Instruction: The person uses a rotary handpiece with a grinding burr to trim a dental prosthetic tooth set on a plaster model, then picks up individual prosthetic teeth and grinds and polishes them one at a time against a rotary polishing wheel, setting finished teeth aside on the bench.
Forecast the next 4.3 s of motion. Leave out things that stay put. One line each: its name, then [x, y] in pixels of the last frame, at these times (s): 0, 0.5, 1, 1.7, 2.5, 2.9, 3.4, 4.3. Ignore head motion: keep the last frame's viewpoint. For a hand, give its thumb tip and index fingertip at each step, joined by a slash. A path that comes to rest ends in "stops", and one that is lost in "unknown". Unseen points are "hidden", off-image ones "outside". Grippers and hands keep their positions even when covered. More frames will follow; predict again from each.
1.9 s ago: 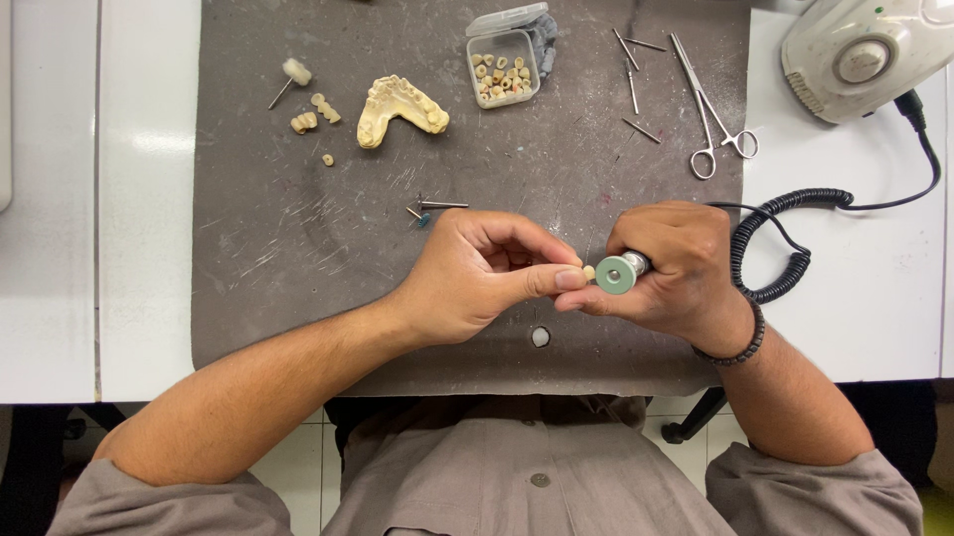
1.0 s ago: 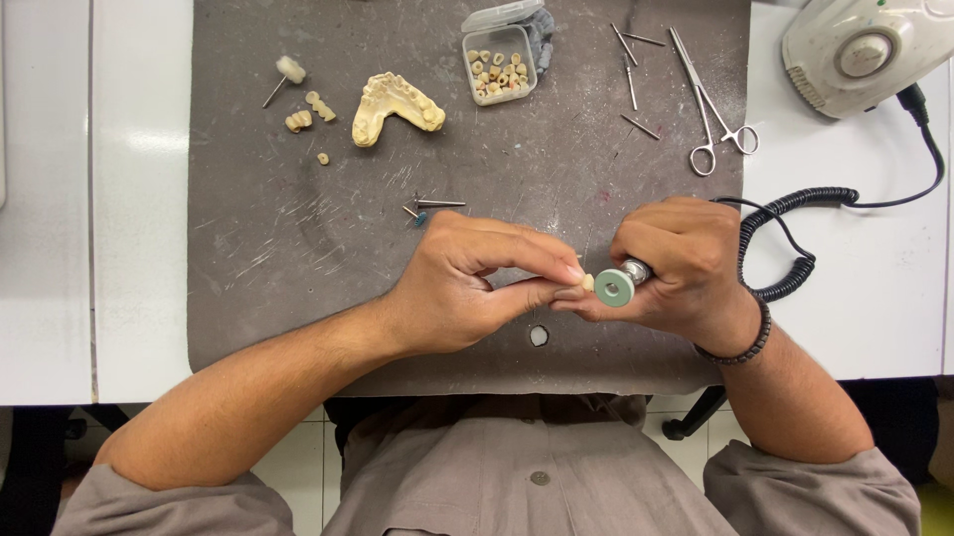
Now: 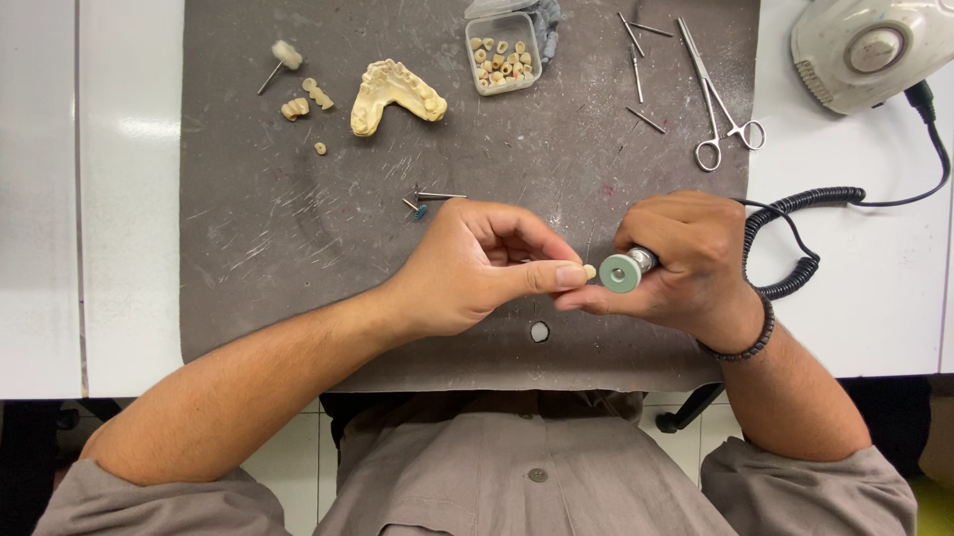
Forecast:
rotary handpiece with green polishing wheel: [638, 262] [644, 271] [640, 270] [638, 270] [680, 290] [647, 260] [630, 254] [606, 259]
small ivory prosthetic tooth piece: [589, 271] [596, 283] [597, 281] [594, 281] [588, 254] [589, 270] [583, 265] [563, 266]
left hand: [568, 273]/[570, 268] [573, 279]/[581, 276] [572, 277]/[579, 273] [570, 280]/[578, 276] [577, 275]/[597, 251] [574, 296]/[582, 267] [567, 291]/[580, 263] [547, 288]/[564, 265]
right hand: [559, 296]/[640, 260] [564, 314]/[648, 269] [563, 313]/[640, 268] [562, 314]/[640, 270] [593, 249]/[601, 231] [564, 313]/[649, 262] [554, 305]/[643, 264] [541, 308]/[624, 271]

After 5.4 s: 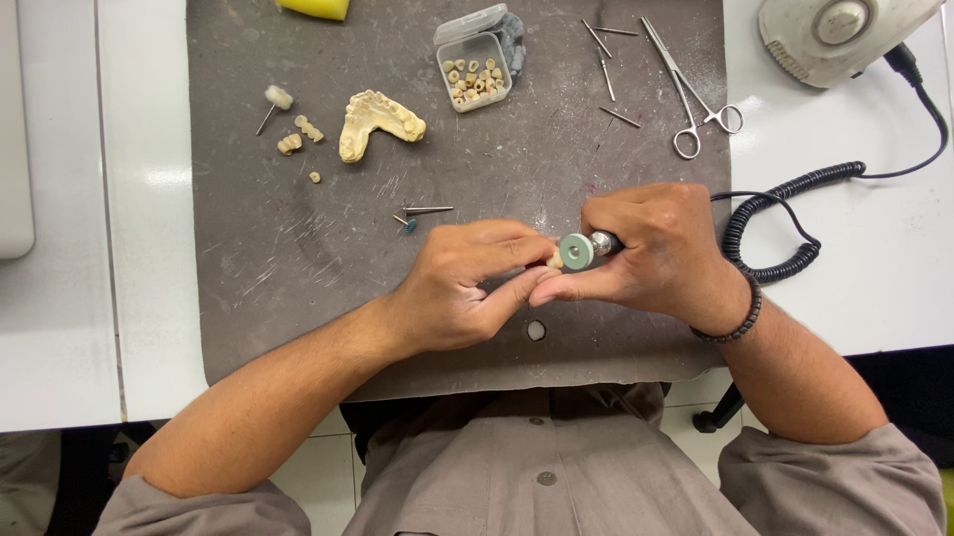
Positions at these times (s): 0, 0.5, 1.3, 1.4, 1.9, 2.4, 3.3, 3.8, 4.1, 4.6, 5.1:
rotary handpiece with green polishing wheel: [599, 244] [604, 243] [609, 246] [609, 246] [609, 250] [614, 252] [615, 254] [611, 259] [613, 255] stops
left hand: [541, 277]/[553, 253] [544, 277]/[555, 258] [548, 288]/[553, 260] [548, 290]/[554, 262] [550, 289]/[556, 260] [550, 292]/[561, 266] stops

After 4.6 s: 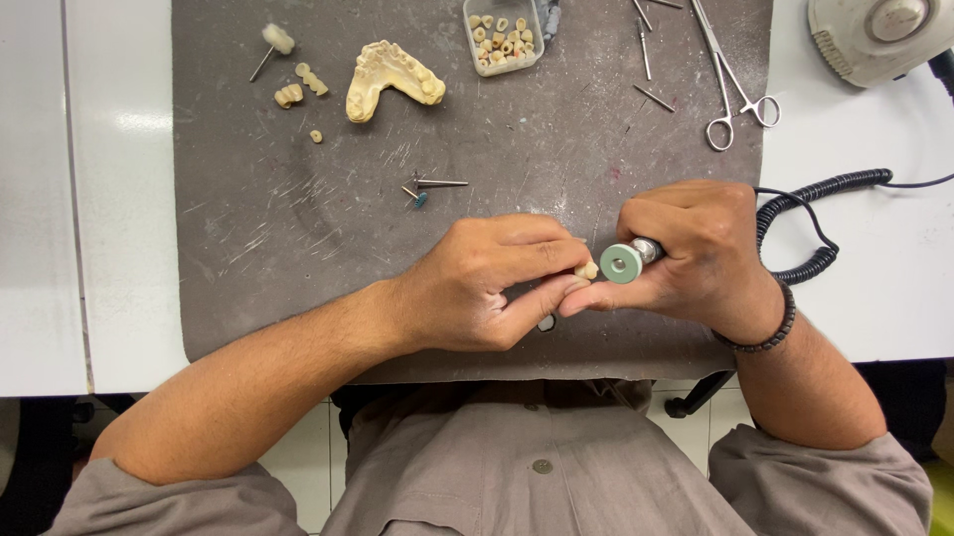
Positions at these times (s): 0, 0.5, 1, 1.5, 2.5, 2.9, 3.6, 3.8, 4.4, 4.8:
small ivory prosthetic tooth piece: [587, 270] [587, 270] [586, 271] [587, 271] [586, 265] [579, 245] [589, 259] stops
left hand: [575, 290]/[588, 267] [575, 291]/[587, 267] [571, 292]/[587, 267] [572, 293]/[586, 268] [572, 284]/[581, 265] [565, 273]/[560, 252] [576, 288]/[587, 252] [575, 287]/[586, 251] [578, 286]/[584, 254] [579, 278]/[578, 256]

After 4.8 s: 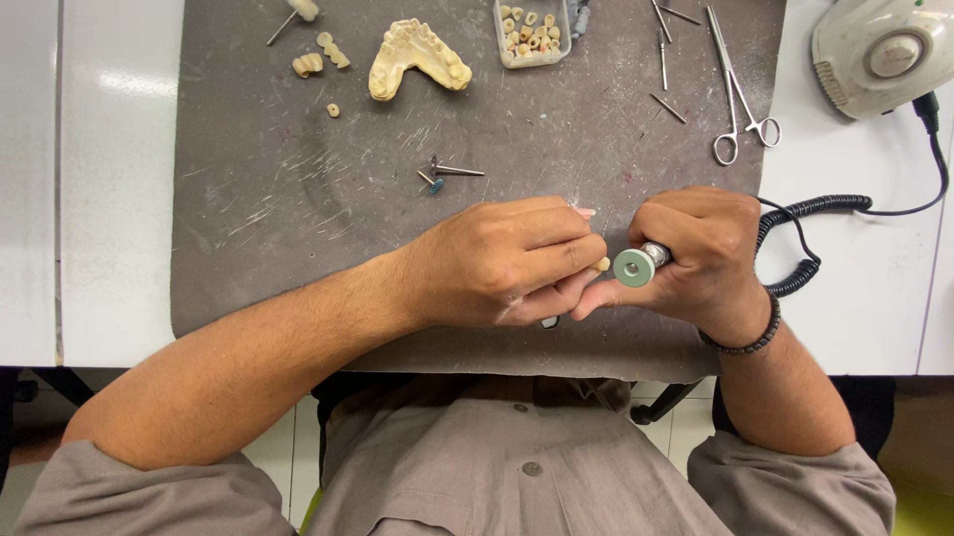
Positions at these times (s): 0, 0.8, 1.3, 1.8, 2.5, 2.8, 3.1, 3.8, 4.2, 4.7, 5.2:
rotary handpiece with green polishing wheel: [651, 256] [647, 256] [688, 266] [655, 259] [651, 259] [655, 259] [650, 257] [648, 257] [648, 257] [653, 257] [658, 259]
left hand: [590, 280]/[594, 259] [584, 278]/[599, 260] [598, 278]/[596, 268] [592, 292]/[607, 276] [591, 284]/[611, 272] [588, 288]/[605, 276] [591, 287]/[606, 276] [591, 286]/[604, 272] [589, 287]/[604, 272] [591, 281]/[611, 271] [590, 287]/[604, 273]
right hand: [571, 305]/[654, 257] [569, 305]/[652, 258] [589, 310]/[683, 262] [577, 312]/[661, 258] stops

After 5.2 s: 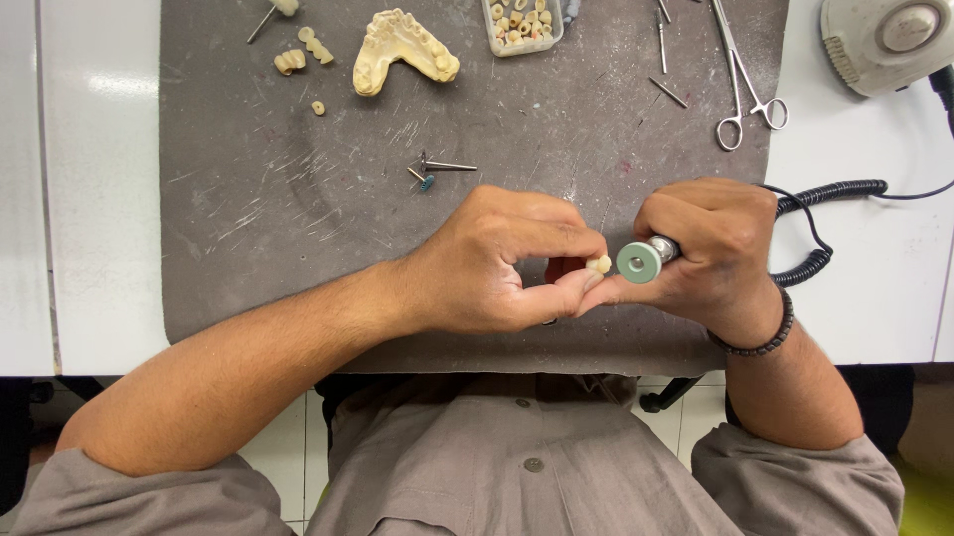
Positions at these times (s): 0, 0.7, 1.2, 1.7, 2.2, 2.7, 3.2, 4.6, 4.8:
rotary handpiece with green polishing wheel: [659, 250] [653, 249] [672, 253] [673, 266] [673, 258] [674, 258] [712, 240] [657, 255] [663, 256]
small ivory prosthetic tooth piece: [599, 264] [597, 264] [593, 246] [587, 226] [606, 266] stops
left hand: [587, 282]/[602, 268] [584, 283]/[596, 267] [590, 266]/[590, 246] [566, 244]/[566, 229] [591, 281]/[609, 262] [590, 281]/[605, 264] [590, 278]/[606, 260] [591, 285]/[605, 273] [593, 283]/[604, 273]
right hand: [572, 298]/[664, 253] [571, 298]/[666, 254] [577, 280]/[674, 251] [598, 230]/[607, 213] [581, 302]/[668, 249] [593, 292]/[666, 257] [624, 237]/[687, 239] [577, 311]/[668, 253] [578, 313]/[673, 252]

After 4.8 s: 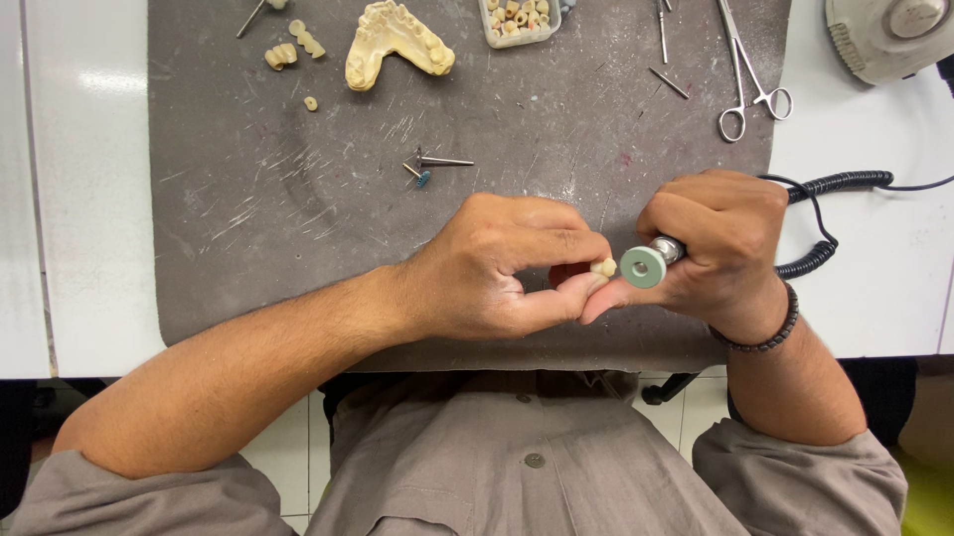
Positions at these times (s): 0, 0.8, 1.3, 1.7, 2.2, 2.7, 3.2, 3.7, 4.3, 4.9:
right hand: [578, 309]/[674, 247] [574, 307]/[669, 247] [576, 309]/[671, 249] [577, 311]/[670, 253] [575, 312]/[668, 253] [576, 312]/[669, 251] [573, 311]/[668, 253] [571, 314]/[666, 254] [574, 313]/[673, 254] [588, 292]/[677, 252]

